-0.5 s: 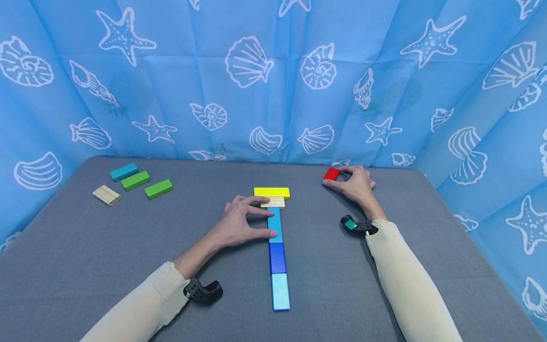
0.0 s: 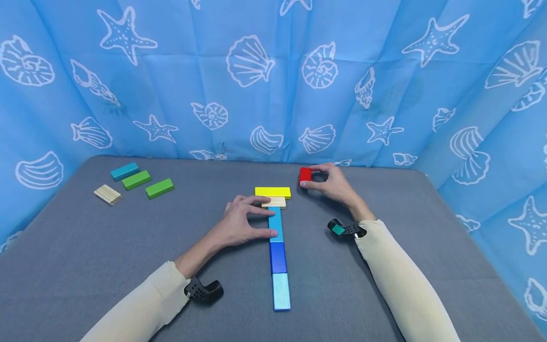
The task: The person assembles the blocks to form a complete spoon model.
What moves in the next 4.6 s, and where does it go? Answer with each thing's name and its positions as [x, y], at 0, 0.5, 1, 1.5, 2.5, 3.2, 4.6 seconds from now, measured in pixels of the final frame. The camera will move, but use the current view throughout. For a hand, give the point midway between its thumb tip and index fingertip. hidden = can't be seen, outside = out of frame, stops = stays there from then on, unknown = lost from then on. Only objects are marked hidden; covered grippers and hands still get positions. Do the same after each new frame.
red block: [305, 176] [290, 178] [286, 178] [286, 178] hidden [285, 178] [285, 178]
right hand: [311, 176] [296, 178] stops

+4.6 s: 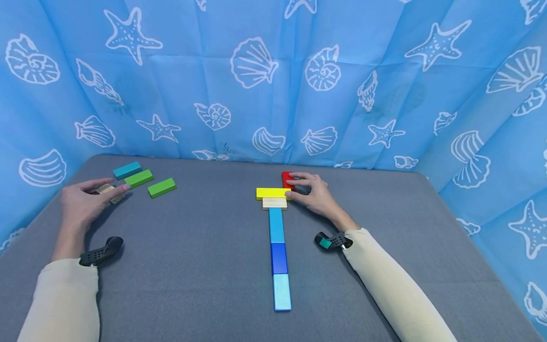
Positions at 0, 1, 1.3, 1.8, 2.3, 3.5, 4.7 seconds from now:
plain wooden block: [109, 191] [111, 192] [112, 190] [112, 186] [129, 164] [233, 179] [255, 179]
left hand: [122, 184] [123, 188] [121, 186] [118, 184] [137, 163] [242, 180] [265, 179]

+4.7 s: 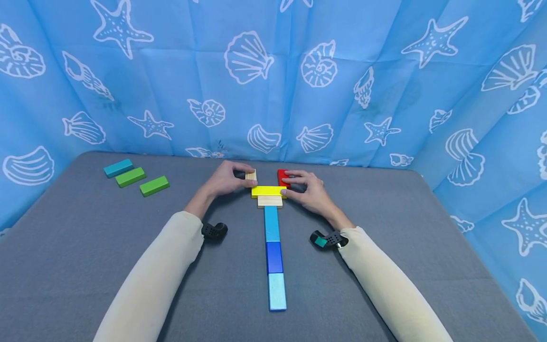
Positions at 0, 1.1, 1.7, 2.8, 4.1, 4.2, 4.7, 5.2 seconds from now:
green block: [154, 185] [154, 185] [154, 185] [155, 184] [173, 183] [173, 183] [177, 180] [214, 179]
left hand: [260, 177] [253, 173] [218, 170] [165, 182] [175, 185] [174, 185] [177, 183] [213, 181]

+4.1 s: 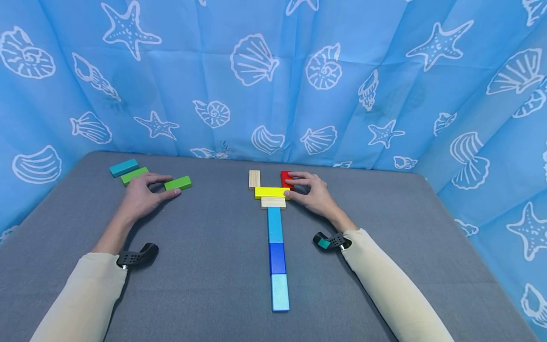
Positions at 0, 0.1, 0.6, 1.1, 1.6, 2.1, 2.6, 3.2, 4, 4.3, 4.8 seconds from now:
green block: [178, 183] [178, 183] [182, 180] [218, 180] [245, 178] [268, 180] [274, 181] stops
left hand: [179, 185] [179, 185] [182, 183] [217, 182] [244, 179] [268, 179] [274, 180] stops

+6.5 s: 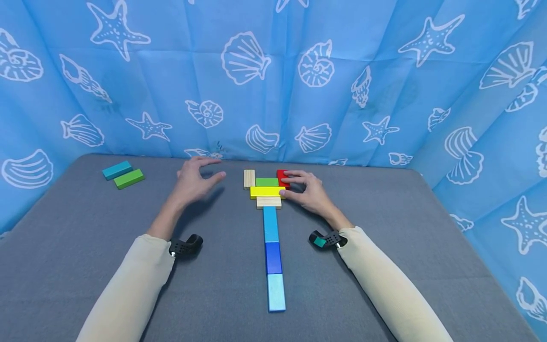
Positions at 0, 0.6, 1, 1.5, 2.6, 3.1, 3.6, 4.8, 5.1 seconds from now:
green block: [129, 179] [129, 179] [129, 179] [129, 179] [129, 178] [135, 178] [134, 178] [141, 166] [148, 156]
left hand: [226, 167] [194, 159] [169, 157] [143, 159] [133, 175] [138, 175] [137, 177] [145, 165] [153, 157]

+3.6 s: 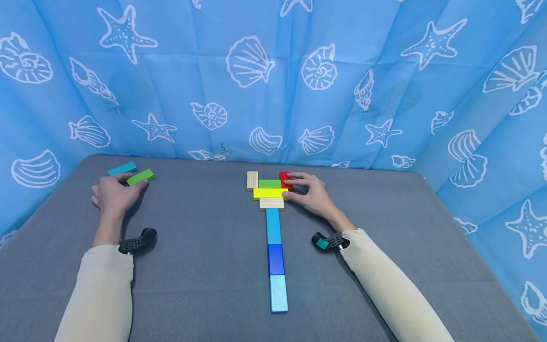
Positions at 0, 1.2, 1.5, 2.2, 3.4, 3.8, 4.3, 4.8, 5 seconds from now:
green block: [140, 178] [147, 166] [154, 156] [185, 146] [249, 168] [259, 170] [269, 170] stops
left hand: [142, 177] [150, 166] [158, 158] [190, 147] [253, 169] [264, 170] [273, 169] stops

